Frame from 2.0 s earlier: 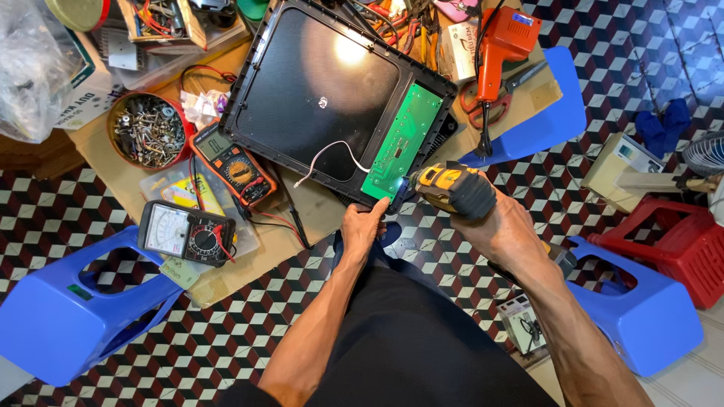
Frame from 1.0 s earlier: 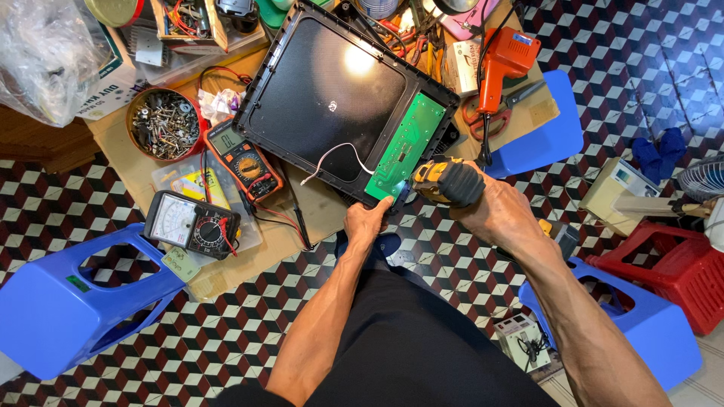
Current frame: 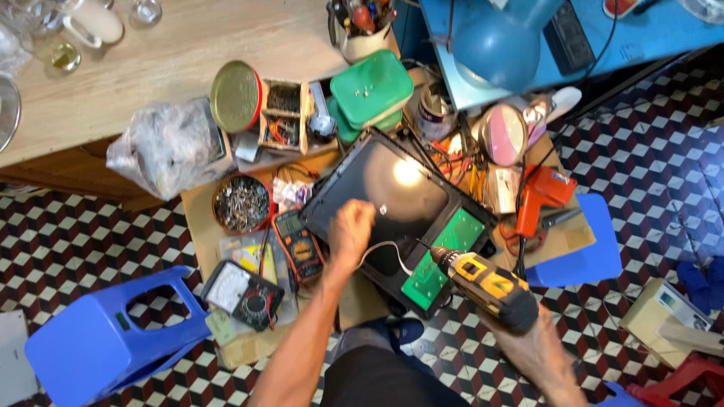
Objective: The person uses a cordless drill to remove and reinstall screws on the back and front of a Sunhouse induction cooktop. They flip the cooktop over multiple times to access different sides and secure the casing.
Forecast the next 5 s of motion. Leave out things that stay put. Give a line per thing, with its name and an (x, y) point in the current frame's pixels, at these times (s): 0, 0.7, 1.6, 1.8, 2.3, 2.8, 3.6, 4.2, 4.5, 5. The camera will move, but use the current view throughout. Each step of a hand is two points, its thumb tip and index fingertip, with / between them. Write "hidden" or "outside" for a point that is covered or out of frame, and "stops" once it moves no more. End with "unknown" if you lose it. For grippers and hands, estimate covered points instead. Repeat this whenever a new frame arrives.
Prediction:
yellow and black cordless drill: (489, 287) (502, 272) (548, 388) outside outside outside (486, 399) (481, 373) (481, 360) (477, 352)
small screw: hidden hidden (429, 277) (432, 312) (433, 350) (435, 325) (431, 314) (430, 316) hidden hidden
left hand: (371, 207)/(367, 211) (358, 104)/(354, 102) (418, 269)/(425, 269) (422, 306)/(432, 307) (429, 340)/(431, 344) (430, 322)/(434, 325) (426, 317)/(434, 316) (422, 314)/(431, 317) (416, 320)/(416, 319) (420, 310)/(418, 310)
right hand: (477, 313)/(483, 285) (478, 299)/(479, 283) (516, 403)/(519, 386) outside outside outside/(510, 403) outside/(494, 369) (483, 405)/(487, 350) (478, 388)/(483, 341) (475, 382)/(478, 337)

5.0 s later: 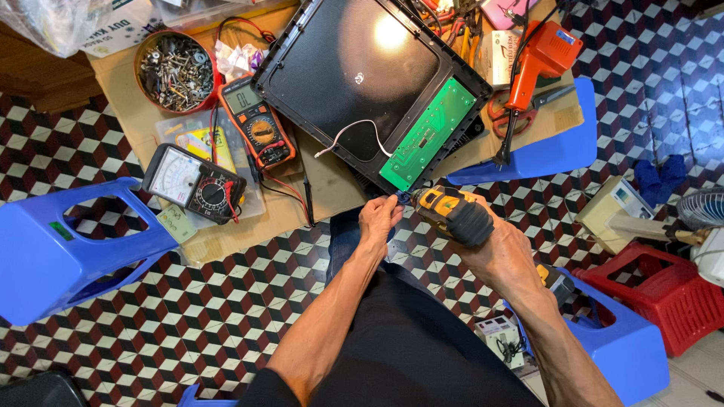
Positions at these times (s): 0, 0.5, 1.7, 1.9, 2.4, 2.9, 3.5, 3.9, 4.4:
yellow and black cordless drill: (455, 214) (455, 212) (478, 180) (468, 155) (469, 132) (493, 145) (509, 232) (504, 267) (476, 252)
small screw: hidden hidden hidden hidden hidden hidden (401, 152) (400, 197) (408, 180)
left hand: (394, 197)/(392, 199) (397, 192)/(393, 200) (355, 134)/(355, 146) (321, 23)/(320, 39) outside outside (390, 146)/(399, 151) (393, 185)/(398, 192) (402, 172)/(407, 177)
right hand: (450, 244)/(457, 198) (450, 237)/(455, 195) (462, 206)/(468, 179) (444, 185)/(457, 159) (452, 163)/(446, 141) (469, 172)/(461, 151) (482, 259)/(485, 240) (489, 296)/(494, 260) (474, 265)/(487, 214)

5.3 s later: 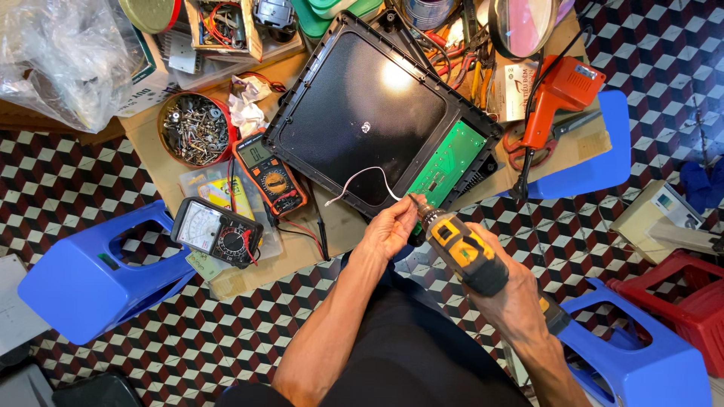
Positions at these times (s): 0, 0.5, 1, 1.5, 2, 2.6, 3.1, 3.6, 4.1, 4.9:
yellow and black cordless drill: (464, 250) (455, 226) (457, 225) (451, 226) (442, 224) (444, 221) (442, 227) (466, 215) (479, 207) (485, 216)
left hand: (407, 197)/(415, 197) (399, 199)/(402, 195) (400, 193)/(401, 188) (400, 195)/(402, 188) (398, 194)/(402, 187) (399, 193)/(402, 187) (399, 196)/(401, 190) (356, 112)/(358, 114) outside outside/(340, 11)
right hand: (456, 278)/(469, 225) (452, 249)/(462, 210) (450, 253)/(462, 233) (442, 251)/(453, 224) (438, 249)/(450, 221) (444, 250)/(448, 211) (442, 248)/(439, 204) (455, 243)/(462, 218) (463, 234)/(463, 213) (463, 241)/(488, 208)

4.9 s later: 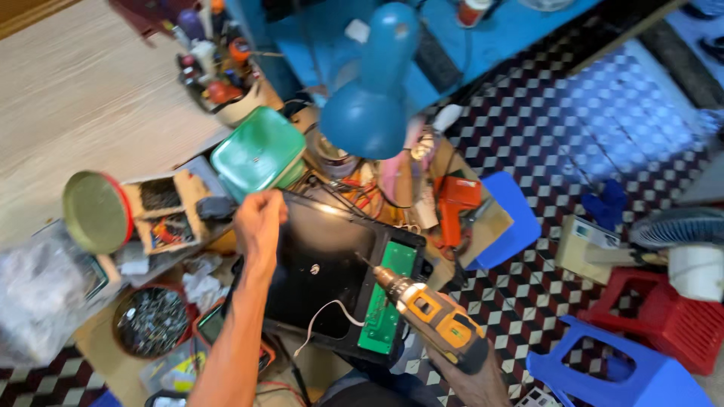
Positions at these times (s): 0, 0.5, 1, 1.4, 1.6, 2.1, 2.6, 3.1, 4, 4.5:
yellow and black cordless drill: (439, 323) (505, 383) (554, 398) outside outside (472, 382) (462, 342) (457, 327) (443, 283) (442, 284)
small screw: hidden (388, 293) (443, 320) (437, 320) (422, 308) (397, 286) (398, 282) (398, 280) hidden hidden
left hand: (278, 196)/(280, 200) (386, 300)/(389, 294) (436, 319)/(443, 318) (430, 318)/(437, 318) (416, 305)/(426, 302) (392, 284)/(399, 283) (400, 287)/(403, 282) (400, 285)/(404, 279) (391, 283)/(390, 276) (391, 284)/(391, 277)
right hand: (430, 352)/(439, 315) outside/(502, 361) outside outside/(547, 397) outside/(531, 392) (474, 399)/(475, 350) (462, 359)/(459, 314) (457, 349)/(452, 304) (451, 309)/(448, 288) (449, 314)/(447, 291)

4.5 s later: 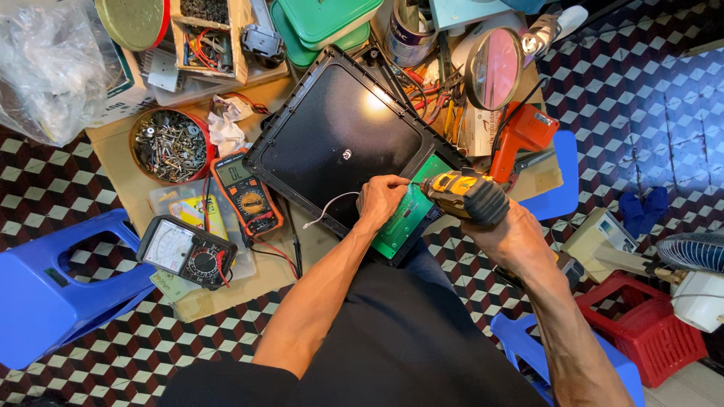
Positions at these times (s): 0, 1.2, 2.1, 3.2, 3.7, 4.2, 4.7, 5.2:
yellow and black cordless drill: (466, 197) (550, 245) (565, 239) (553, 240) (580, 246) (679, 238) (627, 218) (568, 201)
black cooktop top panel with green circuit board: (360, 158) (360, 158) (351, 159) (341, 157) (361, 172) stops
left hand: (406, 188)/(407, 181) (373, 191)/(376, 184) (375, 246)/(359, 241) (384, 249)/(353, 246) (424, 246)/(416, 235) (497, 228)/(488, 231) (517, 234)/(510, 226) (545, 228)/(541, 220)
right hand: (463, 227)/(468, 206) (522, 264)/(539, 233) (551, 253)/(544, 238) (533, 256)/(532, 240) (544, 258)/(550, 229) (614, 241)/(609, 223) (598, 211)/(591, 204) (549, 199)/(543, 195)

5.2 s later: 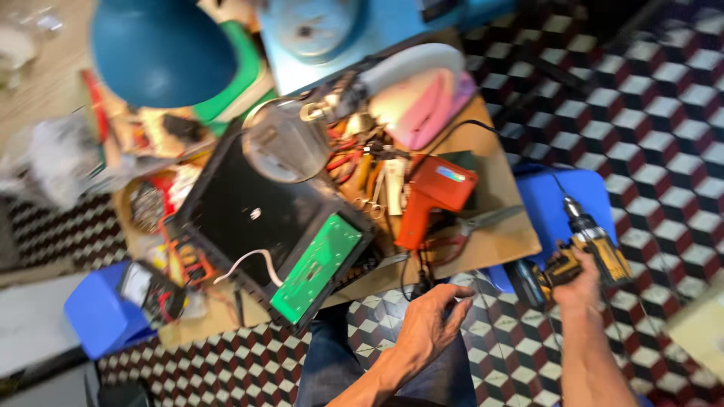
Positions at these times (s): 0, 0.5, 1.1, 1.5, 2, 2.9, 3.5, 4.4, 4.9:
black cooktop top panel with green circuit board: (271, 224) (271, 224) (271, 224) (271, 224) (276, 239) (116, 341) (49, 372) outside (72, 366)
left hand: (466, 302)/(467, 291) (380, 291)/(381, 283) (248, 282)/(244, 277) (225, 311)/(224, 305) (250, 272)/(262, 268) (123, 356)/(154, 333) (73, 373)/(114, 337) outside outside
right hand: (577, 244)/(572, 237) (569, 260)/(584, 244) (323, 303)/(326, 279) (233, 311)/(222, 293) (257, 294)/(264, 281) outside/(161, 371) (145, 406)/(169, 388) outside/(118, 395) outside

